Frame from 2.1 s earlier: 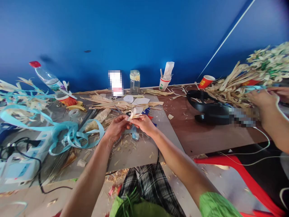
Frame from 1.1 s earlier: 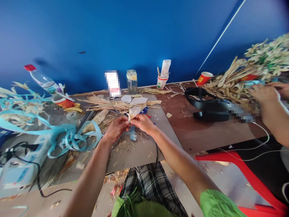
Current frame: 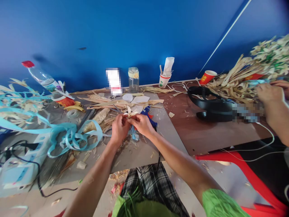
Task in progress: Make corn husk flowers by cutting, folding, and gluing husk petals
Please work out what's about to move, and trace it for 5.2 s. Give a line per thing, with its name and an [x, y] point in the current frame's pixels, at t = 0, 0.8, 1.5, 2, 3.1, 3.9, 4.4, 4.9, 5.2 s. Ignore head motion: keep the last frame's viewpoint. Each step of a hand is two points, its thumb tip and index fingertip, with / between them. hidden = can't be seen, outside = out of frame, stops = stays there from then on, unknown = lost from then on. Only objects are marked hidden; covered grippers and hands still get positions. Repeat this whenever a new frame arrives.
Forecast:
corn husk flower: [129, 113] [135, 112] [135, 110] [135, 111] [132, 113] [132, 113] [131, 113] [130, 114] [128, 115]
left hand: [129, 120]/[128, 117] [130, 119]/[130, 116] [131, 119]/[132, 118] [122, 113]/[121, 112] [133, 119]/[132, 118] [131, 120]/[133, 117] [132, 120]/[131, 119] [133, 120]/[132, 119] [134, 120]/[134, 118]
right hand: [128, 120]/[129, 122] [133, 116]/[133, 120] [134, 115]/[135, 120] [134, 114]/[135, 119] [134, 120]/[134, 125] [134, 121]/[131, 124] [134, 120]/[134, 124] [133, 120]/[132, 122] [134, 121]/[131, 121]

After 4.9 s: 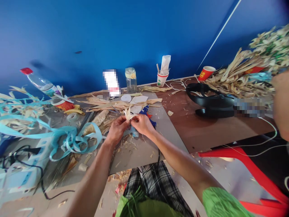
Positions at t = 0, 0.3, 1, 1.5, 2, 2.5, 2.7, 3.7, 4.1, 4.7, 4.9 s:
corn husk flower: [128, 115] [126, 116] [123, 117] [126, 116] [123, 116] [125, 117] [126, 115] [116, 113] [114, 112] [112, 113] [111, 112]
blue hot glue gun: [145, 112] [145, 112] [145, 112] [145, 112] [145, 112] [145, 112] [145, 112] [145, 112] [141, 116] [144, 115] [153, 108]
short light blue ribbon strip: [133, 131] [134, 133] [131, 133] [132, 132] [133, 132] [133, 133] [133, 133] [132, 124] [131, 124] [130, 126] [131, 129]
left hand: [131, 121]/[130, 119] [132, 120]/[132, 118] [130, 123]/[130, 119] [128, 122]/[130, 118] [128, 123]/[128, 122] [128, 123]/[129, 122] [129, 123]/[130, 122] [123, 119]/[123, 118] [120, 118]/[119, 117] [117, 120]/[117, 118] [117, 119]/[116, 119]
right hand: [131, 121]/[130, 123] [132, 121]/[129, 122] [129, 124]/[128, 125] [128, 124]/[128, 125] [129, 125]/[127, 126] [129, 124]/[131, 126] [130, 124]/[131, 126] [137, 115]/[134, 110] [143, 118]/[147, 114] [147, 118]/[148, 117] [156, 112]/[154, 109]

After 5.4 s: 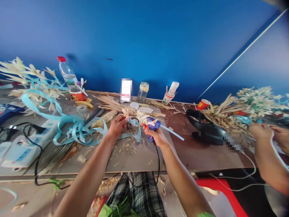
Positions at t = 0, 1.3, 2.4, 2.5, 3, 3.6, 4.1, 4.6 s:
blue hot glue gun: [151, 123] [149, 126] [147, 126] [147, 126] [147, 126] [158, 121] [150, 126] [153, 123]
right hand: [145, 130]/[143, 126] [142, 132]/[144, 135] [141, 131]/[143, 135] [141, 131]/[143, 134] [141, 132]/[142, 134] [151, 123]/[150, 126] [151, 131]/[155, 127] [130, 120]/[130, 120]

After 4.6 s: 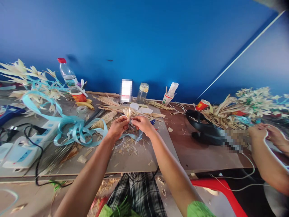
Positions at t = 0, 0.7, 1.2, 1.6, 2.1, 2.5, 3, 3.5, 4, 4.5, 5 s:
short light blue ribbon strip: [137, 136] [136, 137] [133, 136] [133, 135] [130, 135] stops
left hand: [131, 120]/[127, 121] [132, 122]/[131, 123] [131, 121]/[132, 121] [131, 122]/[134, 119] [134, 122]/[131, 121] [133, 122]/[134, 120] [133, 121]/[133, 119] [130, 120]/[133, 118] [133, 121]/[131, 122] [132, 121]/[130, 119] [132, 121]/[129, 120]
right hand: [130, 121]/[130, 121] [131, 123]/[132, 125] [133, 124]/[132, 124] [132, 124]/[132, 124] [133, 125]/[130, 124] [134, 125]/[131, 124] [133, 124]/[131, 124] [131, 122]/[131, 125] [130, 125]/[130, 124] [129, 126]/[130, 123] [131, 128]/[130, 121]

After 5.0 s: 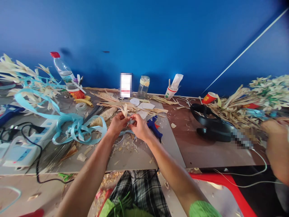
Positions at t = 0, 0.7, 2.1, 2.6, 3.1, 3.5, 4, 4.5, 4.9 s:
corn husk flower: [125, 112] [126, 111] [133, 112] [128, 112] [124, 111] [127, 113] [126, 113] [124, 112] [123, 111]
short light blue ribbon strip: [131, 131] [134, 132] [135, 132] [132, 131] [133, 130] [133, 130] [134, 130] [137, 122] [140, 124]
right hand: [130, 125]/[130, 118] [132, 119]/[132, 119] [133, 122]/[132, 123] [132, 120]/[131, 119] [134, 121]/[131, 121] [134, 121]/[132, 124] [135, 118]/[132, 118] [142, 112]/[139, 112] [143, 109]/[143, 116]

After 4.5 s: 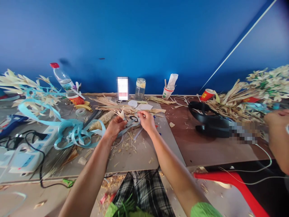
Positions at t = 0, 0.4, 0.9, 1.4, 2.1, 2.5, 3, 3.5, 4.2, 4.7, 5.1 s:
blue hot glue gun: [154, 122] [154, 122] [154, 122] [154, 122] [154, 122] [154, 122] [154, 122] [154, 122] [152, 121] [145, 125] [146, 125]
short light blue ribbon strip: [135, 124] [138, 125] [132, 125] [133, 127] [130, 126] [130, 127] [132, 126] [136, 119] [136, 120] [131, 124] [131, 121]
right hand: [139, 114]/[137, 114] [140, 111]/[140, 118] [131, 118]/[133, 123] [132, 118]/[133, 112] [130, 120]/[127, 117] [131, 123]/[131, 123] [132, 121]/[131, 122] unknown

